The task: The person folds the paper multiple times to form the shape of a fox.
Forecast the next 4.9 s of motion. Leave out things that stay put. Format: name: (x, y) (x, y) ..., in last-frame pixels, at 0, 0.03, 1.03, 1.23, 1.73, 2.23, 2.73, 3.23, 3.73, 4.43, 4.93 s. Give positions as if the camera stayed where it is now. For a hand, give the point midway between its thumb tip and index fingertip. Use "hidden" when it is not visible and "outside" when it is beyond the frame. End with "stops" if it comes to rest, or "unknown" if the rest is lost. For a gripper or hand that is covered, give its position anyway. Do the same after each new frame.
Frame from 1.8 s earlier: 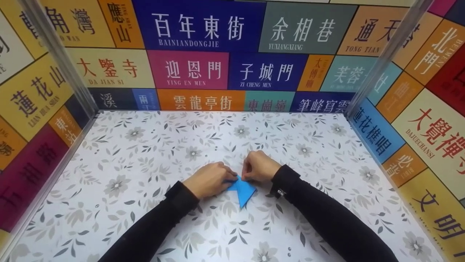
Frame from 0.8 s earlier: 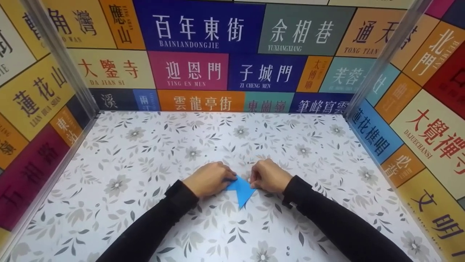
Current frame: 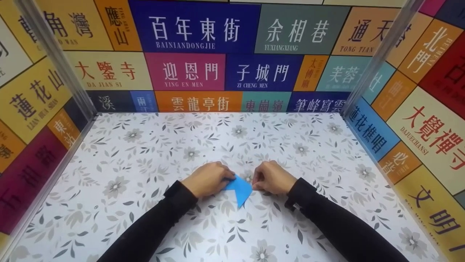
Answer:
blue origami paper: (240, 188) (240, 189) (240, 189) (241, 188) (238, 189) (238, 188) (230, 183) stops
left hand: (236, 176) (236, 176) (236, 176) (237, 176) (236, 176) (236, 177) (223, 172) (211, 171) (208, 172) (209, 170) (215, 169)
right hand: (258, 183) (258, 183) (249, 167) (248, 167) (245, 176) stops

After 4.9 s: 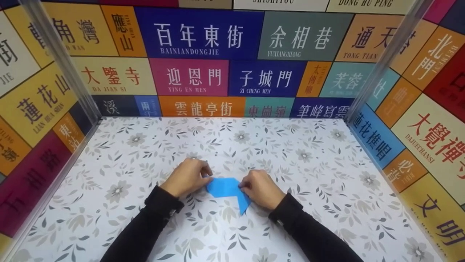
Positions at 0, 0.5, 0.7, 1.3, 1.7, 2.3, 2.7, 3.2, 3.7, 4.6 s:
blue origami paper: (230, 188) (231, 190) (233, 190) (235, 191) (237, 193) (237, 194) (236, 198) stops
left hand: (217, 174) (220, 182) (225, 187) (233, 196) (236, 198) (239, 201) (236, 195) (235, 191) stops

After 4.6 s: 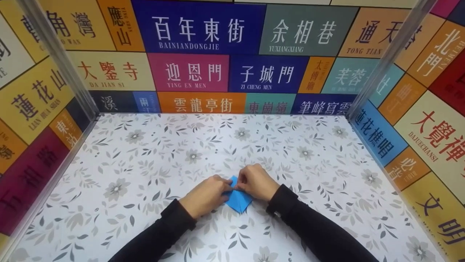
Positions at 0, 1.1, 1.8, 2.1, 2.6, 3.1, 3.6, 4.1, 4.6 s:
left hand: (235, 188) (235, 171) (234, 173) (232, 175) (227, 182) (221, 187) stops

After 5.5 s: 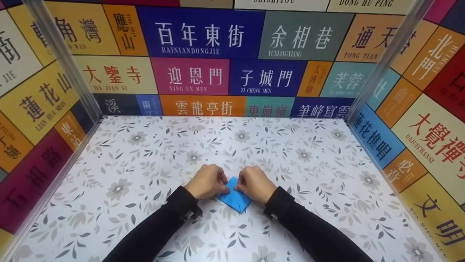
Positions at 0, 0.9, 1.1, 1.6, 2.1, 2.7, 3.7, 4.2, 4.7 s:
blue origami paper: (234, 196) (233, 196) (233, 195) (234, 195) (233, 190) (231, 181) (233, 159) (237, 164) (238, 161)
left hand: (231, 185) (230, 180) (231, 180) (233, 179) (231, 176) (230, 165) (226, 153) (232, 160) (233, 158)
right hand: (242, 183) (242, 184) (241, 183) (242, 183) (245, 176) (246, 169) (256, 155) (258, 162) (260, 161)

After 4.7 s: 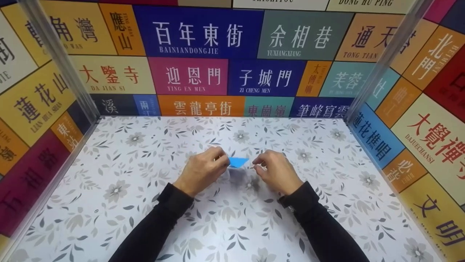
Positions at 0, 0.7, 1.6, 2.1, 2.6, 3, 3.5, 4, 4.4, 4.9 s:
blue origami paper: (237, 162) (237, 179) (232, 181) stops
left hand: (232, 159) (232, 179) (230, 189) (231, 191) (234, 190) (234, 189) (233, 187) (225, 180) (216, 173) (215, 173)
right hand: (260, 162) (256, 165) (249, 174) (244, 182) (242, 185) (242, 185) (248, 179) (253, 176) stops

